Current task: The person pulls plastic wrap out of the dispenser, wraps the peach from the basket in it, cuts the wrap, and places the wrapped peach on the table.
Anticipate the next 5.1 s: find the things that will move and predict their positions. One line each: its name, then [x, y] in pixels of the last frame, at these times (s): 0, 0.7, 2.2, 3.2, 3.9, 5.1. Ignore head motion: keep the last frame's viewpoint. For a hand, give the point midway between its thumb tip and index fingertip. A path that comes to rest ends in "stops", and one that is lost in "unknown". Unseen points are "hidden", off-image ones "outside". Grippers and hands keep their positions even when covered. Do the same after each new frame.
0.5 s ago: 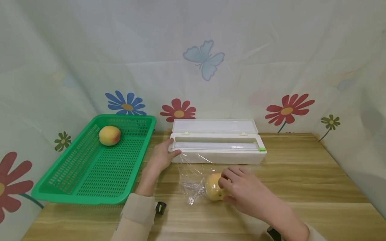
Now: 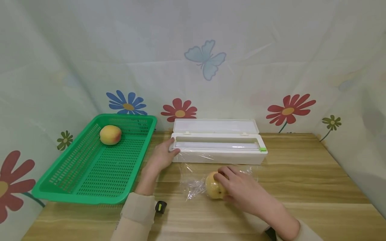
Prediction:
yellow-red peach in plastic wrap: [216, 185] [214, 181] [213, 192] [215, 190] [214, 184] [218, 170]
left hand: [180, 142] [179, 141] [204, 171] [214, 187] [213, 186] [208, 162]
right hand: [221, 186] [218, 182] [216, 187] [215, 177] [214, 179] [221, 167]

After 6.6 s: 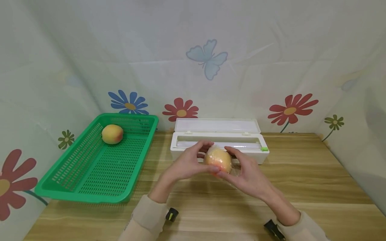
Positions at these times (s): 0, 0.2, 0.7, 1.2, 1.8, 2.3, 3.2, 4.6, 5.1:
yellow-red peach in plastic wrap: [218, 161] [216, 162] [215, 160] [210, 149] [216, 152] [218, 154] [221, 158] [218, 155] [219, 154]
left hand: [220, 156] [220, 159] [217, 154] [211, 144] [217, 147] [219, 149] [223, 153] [219, 151] [221, 145]
right hand: [222, 159] [221, 160] [224, 157] [228, 157] [234, 153] [230, 154] [226, 157] [226, 155] [231, 147]

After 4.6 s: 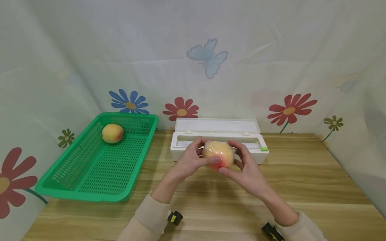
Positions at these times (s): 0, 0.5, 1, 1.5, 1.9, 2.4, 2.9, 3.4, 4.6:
yellow-red peach in plastic wrap: [218, 155] [219, 153] [218, 156] [218, 160] [214, 154] [224, 162] [246, 169] [281, 167] [321, 173]
left hand: [219, 151] [221, 145] [221, 144] [224, 148] [219, 142] [228, 154] [226, 157] [215, 160] [201, 161]
right hand: [226, 155] [231, 147] [232, 150] [232, 152] [222, 157] [226, 162] [246, 168] [278, 166] [323, 162]

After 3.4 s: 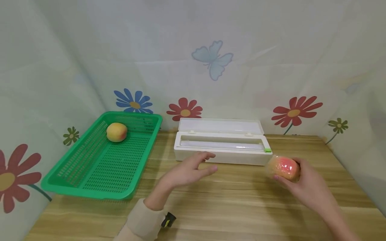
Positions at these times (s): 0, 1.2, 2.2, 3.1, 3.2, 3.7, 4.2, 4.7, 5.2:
yellow-red peach in plastic wrap: [285, 169] [326, 176] [329, 179] stops
left hand: [218, 160] [204, 161] [197, 153] [191, 152] [189, 149] [190, 149] [196, 145] stops
right hand: [282, 168] [327, 165] [246, 160] [247, 158] [247, 158] [249, 154] [251, 152] stops

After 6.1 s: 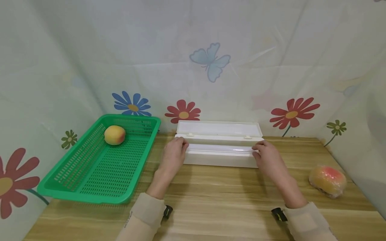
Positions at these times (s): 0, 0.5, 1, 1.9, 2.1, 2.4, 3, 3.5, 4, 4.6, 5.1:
clear plastic wrap sheet: [220, 149] [220, 149] [220, 149] [221, 147] [221, 147] [221, 146] [222, 144] [222, 143] stops
left hand: [191, 144] [190, 144] [189, 145] [189, 141] [189, 139] [189, 138] [188, 137] [187, 136] [187, 134] stops
right hand: [254, 151] [256, 149] [256, 149] [259, 148] [259, 147] [260, 145] [260, 143] [262, 141] [264, 138] [265, 137] [268, 136]

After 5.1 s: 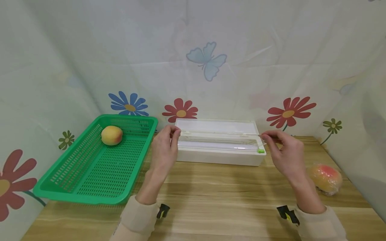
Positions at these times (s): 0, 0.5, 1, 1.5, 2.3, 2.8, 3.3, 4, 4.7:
clear plastic wrap sheet: [220, 140] [220, 139] [221, 140] [221, 142] [220, 158] [219, 171] [218, 176] [218, 178] [219, 179]
left hand: [183, 132] [182, 130] [181, 128] [181, 133] [182, 159] [182, 176] [181, 187] [183, 195] [185, 196]
right hand: [264, 135] [268, 135] [271, 134] [272, 139] [268, 167] [263, 186] [256, 200] [255, 202] [259, 208]

